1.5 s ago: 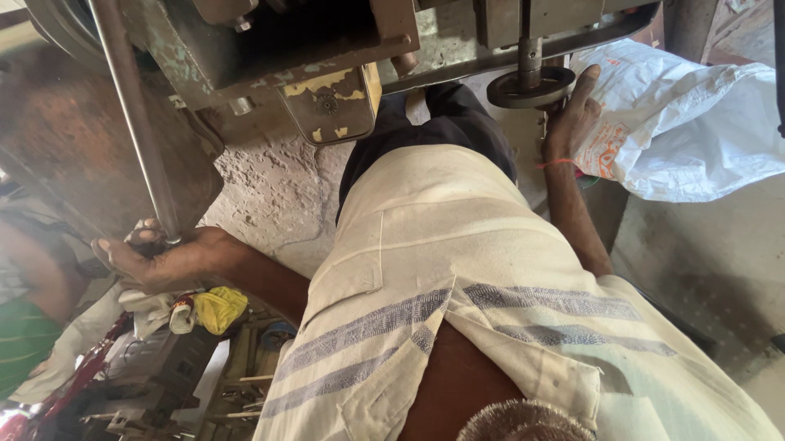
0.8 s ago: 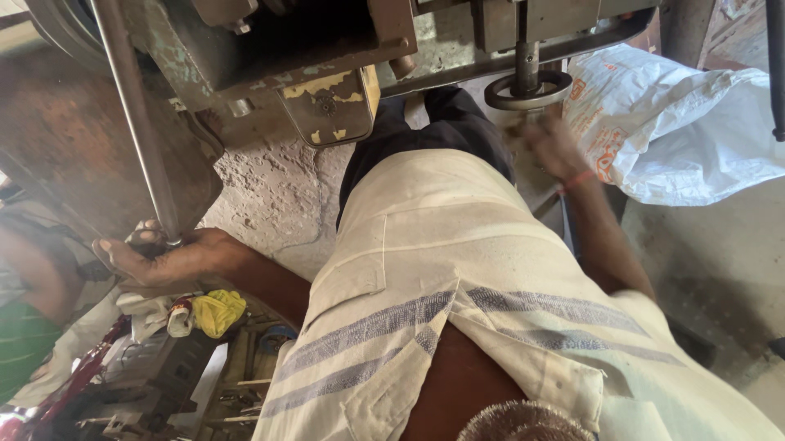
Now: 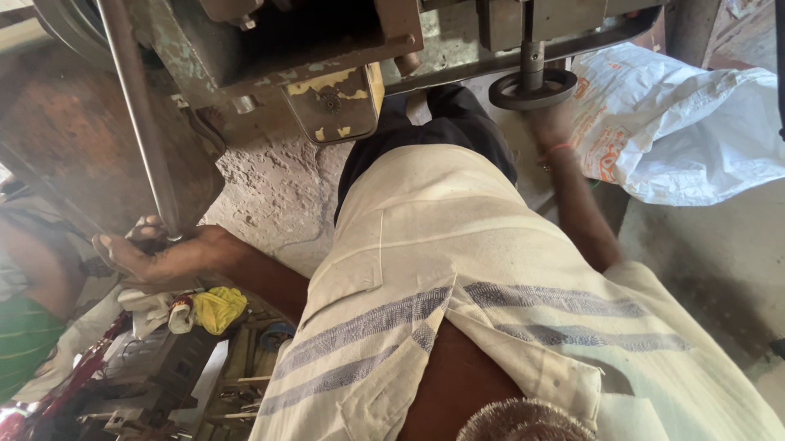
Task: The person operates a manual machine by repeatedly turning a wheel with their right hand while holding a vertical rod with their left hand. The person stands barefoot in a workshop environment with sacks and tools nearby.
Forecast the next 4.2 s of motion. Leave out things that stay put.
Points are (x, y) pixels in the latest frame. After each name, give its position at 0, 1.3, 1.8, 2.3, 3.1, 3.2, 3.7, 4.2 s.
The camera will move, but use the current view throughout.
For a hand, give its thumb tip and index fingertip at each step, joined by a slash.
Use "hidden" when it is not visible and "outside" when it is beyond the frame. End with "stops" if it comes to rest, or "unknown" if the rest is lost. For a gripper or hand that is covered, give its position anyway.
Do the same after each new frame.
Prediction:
long steel lever rod: (139, 116) (143, 116) (160, 118) (142, 119) (139, 120) (142, 119) (141, 117) (161, 120)
left hand: (112, 246)/(100, 230) (130, 238)/(108, 232) (158, 227)/(136, 242) (117, 244)/(107, 231) (118, 250)/(103, 237) (117, 250)/(103, 237) (118, 250)/(102, 236) (157, 242)/(135, 241)
right hand: (522, 106)/(527, 92) (541, 100)/(532, 100) (524, 104)/(523, 97) (515, 106)/(518, 103) (588, 85)/(547, 102) (550, 95)/(531, 107) (530, 122)/(520, 124) (499, 113)/(503, 109)

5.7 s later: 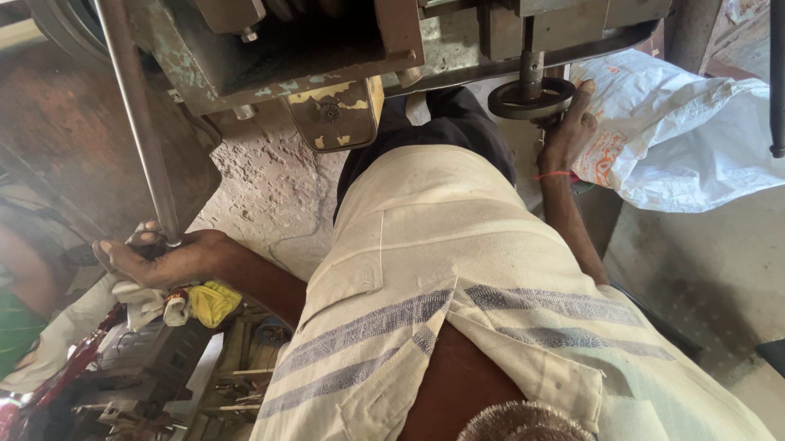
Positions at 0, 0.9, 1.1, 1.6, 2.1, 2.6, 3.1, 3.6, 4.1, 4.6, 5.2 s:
black metal handwheel: (531, 98) (531, 95) (532, 96) (535, 93) (536, 96) (546, 100) (545, 90) (530, 78) (525, 91) (515, 85) (502, 69)
long steel lever rod: (139, 119) (142, 113) (158, 112) (162, 111) (147, 111) (171, 111) (176, 125) (138, 120) (156, 108) (156, 106) (146, 86)
left hand: (112, 250)/(99, 240) (127, 249)/(113, 234) (155, 237)/(135, 232) (147, 244)/(138, 231) (113, 245)/(100, 233) (129, 232)/(107, 227) (132, 244)/(123, 225) (120, 261)/(112, 248) (163, 224)/(149, 221) (160, 220)/(162, 217) (192, 168)/(173, 144)
right hand: (591, 82)/(550, 95) (522, 127)/(515, 125) (530, 101)/(525, 89) (501, 103)/(497, 95) (541, 100)/(534, 98) (607, 92)/(563, 94) (613, 77)/(567, 84) (543, 91)/(539, 84) (521, 101)/(521, 93) (501, 97)/(500, 89) (480, 85)/(483, 75)

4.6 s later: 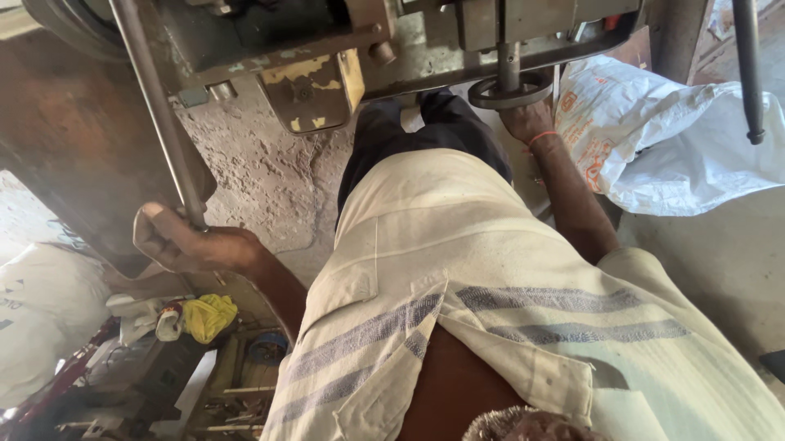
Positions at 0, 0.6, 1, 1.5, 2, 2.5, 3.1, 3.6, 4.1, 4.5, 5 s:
black metal handwheel: (510, 91) (497, 76) (495, 67) (495, 67) (495, 67) (495, 67) (495, 67) (495, 67) (495, 67) (507, 77) (483, 94)
long steel lever rod: (157, 104) (147, 80) (151, 77) (136, 36) (131, 126) (119, 385) (119, 385) (119, 385) (119, 385) (199, 105) (107, 87)
left hand: (156, 214)/(158, 212) (190, 159)/(171, 136) (195, 134)/(156, 111) (139, 22)/(126, 5) unknown
right hand: (497, 103)/(495, 96) (477, 92)/(479, 83) (482, 94)/(493, 93) (508, 153)/(517, 155) (506, 162)/(511, 159) (474, 170)/(475, 164) (451, 185)/(447, 176) (480, 180)/(482, 176) (504, 122)/(510, 102) (478, 93)/(478, 90) (478, 94)/(475, 99)

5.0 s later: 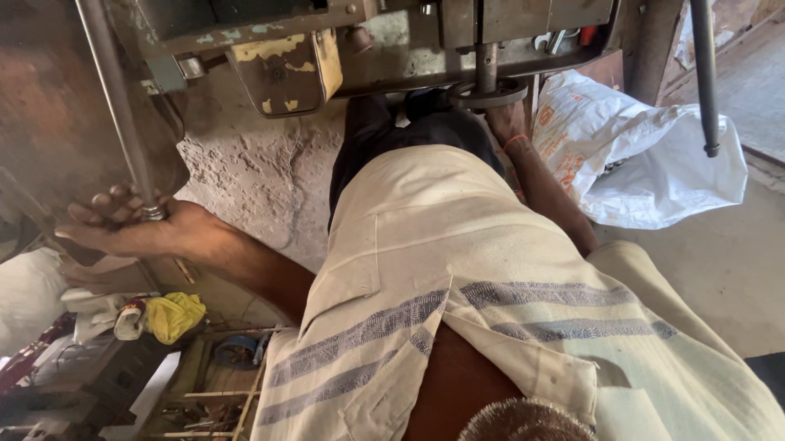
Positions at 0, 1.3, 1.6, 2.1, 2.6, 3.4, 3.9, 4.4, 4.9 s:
black metal handwheel: (487, 93) (509, 103) stops
long steel lever rod: (118, 100) (129, 113) (129, 112) (127, 114) (127, 115) (134, 115) (138, 115) (155, 116) (159, 114)
left hand: (66, 236)/(74, 200) (102, 280)/(104, 266) (100, 274)/(104, 261) (102, 279)/(102, 264) (98, 281)/(106, 266) (102, 272)/(113, 260) (105, 270)/(109, 256) (126, 267)/(145, 254) (129, 264)/(152, 254)
right hand: (482, 94)/(479, 99) (460, 126)/(465, 134) (528, 127)/(522, 132) (493, 122)/(488, 135) (551, 94)/(522, 126) (515, 104)/(507, 108) (493, 133)/(489, 132) (487, 117)/(485, 107) (491, 115)/(484, 106)

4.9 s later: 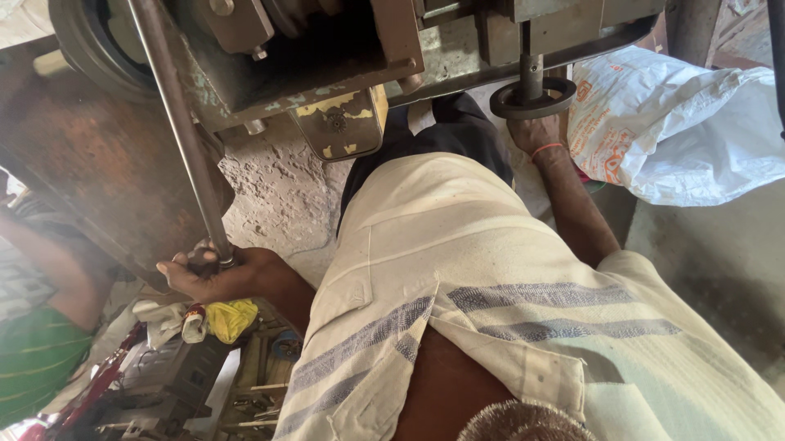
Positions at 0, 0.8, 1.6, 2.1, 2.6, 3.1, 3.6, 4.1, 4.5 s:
long steel lever rod: (182, 129) (152, 128) (146, 124) (147, 126) (149, 126) (151, 124) (156, 127) (146, 126) (147, 125)
left hand: (158, 273)/(178, 262) (138, 280)/(151, 264) (117, 285)/(130, 266) (118, 283)/(137, 267) (125, 277)/(137, 264) (123, 272)/(137, 259) (137, 271)/(136, 255) (117, 274)/(131, 259) (120, 274)/(138, 262)
right hand: (513, 111)/(506, 101) (494, 110)/(492, 110) (554, 99)/(535, 127) (589, 85)/(549, 94) (532, 99)/(519, 122) (521, 127)/(512, 131) (501, 118)/(501, 113) (499, 119)/(501, 120) (587, 84)/(549, 103)

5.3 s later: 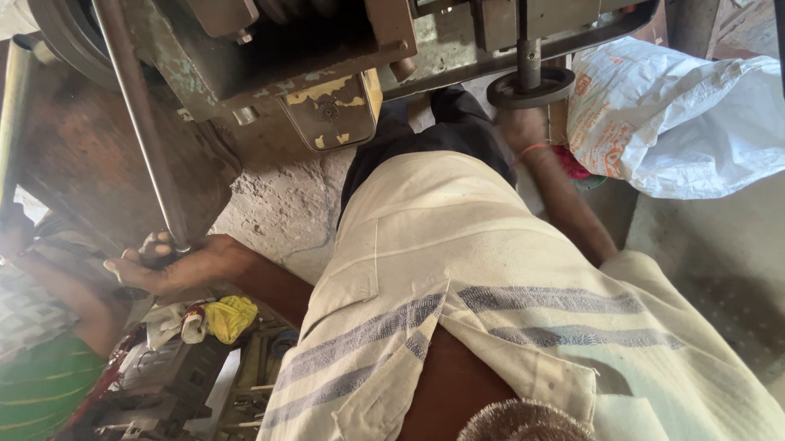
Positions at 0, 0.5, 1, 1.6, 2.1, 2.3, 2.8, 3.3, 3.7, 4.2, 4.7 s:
black metal handwheel: (531, 88) (531, 87) (528, 85) (533, 89) (601, 124) (602, 127) (550, 96) (518, 90) (525, 94) stops
long steel lever rod: (143, 123) (160, 122) (156, 120) (147, 118) (236, 53) (240, 50) (167, 99) (140, 128) stops
left hand: (117, 264)/(127, 254) (151, 257)/(147, 256) (140, 264)/(157, 257) (107, 255)/(130, 244) (145, 143)/(142, 125) (146, 134)/(148, 114) (116, 225)/(129, 214) (144, 273)/(137, 263) (121, 272)/(117, 257) (108, 275)/(124, 264) (113, 276)/(127, 264)
right hand: (505, 104)/(506, 111) (518, 101)/(515, 94) (493, 97)/(493, 95) (528, 98)/(528, 91) (666, 131)/(617, 124) (671, 134)/(621, 128) (508, 107)/(516, 108) (499, 109)/(503, 103) (488, 125)/(483, 125) (489, 117)/(490, 125) (585, 81)/(544, 92)

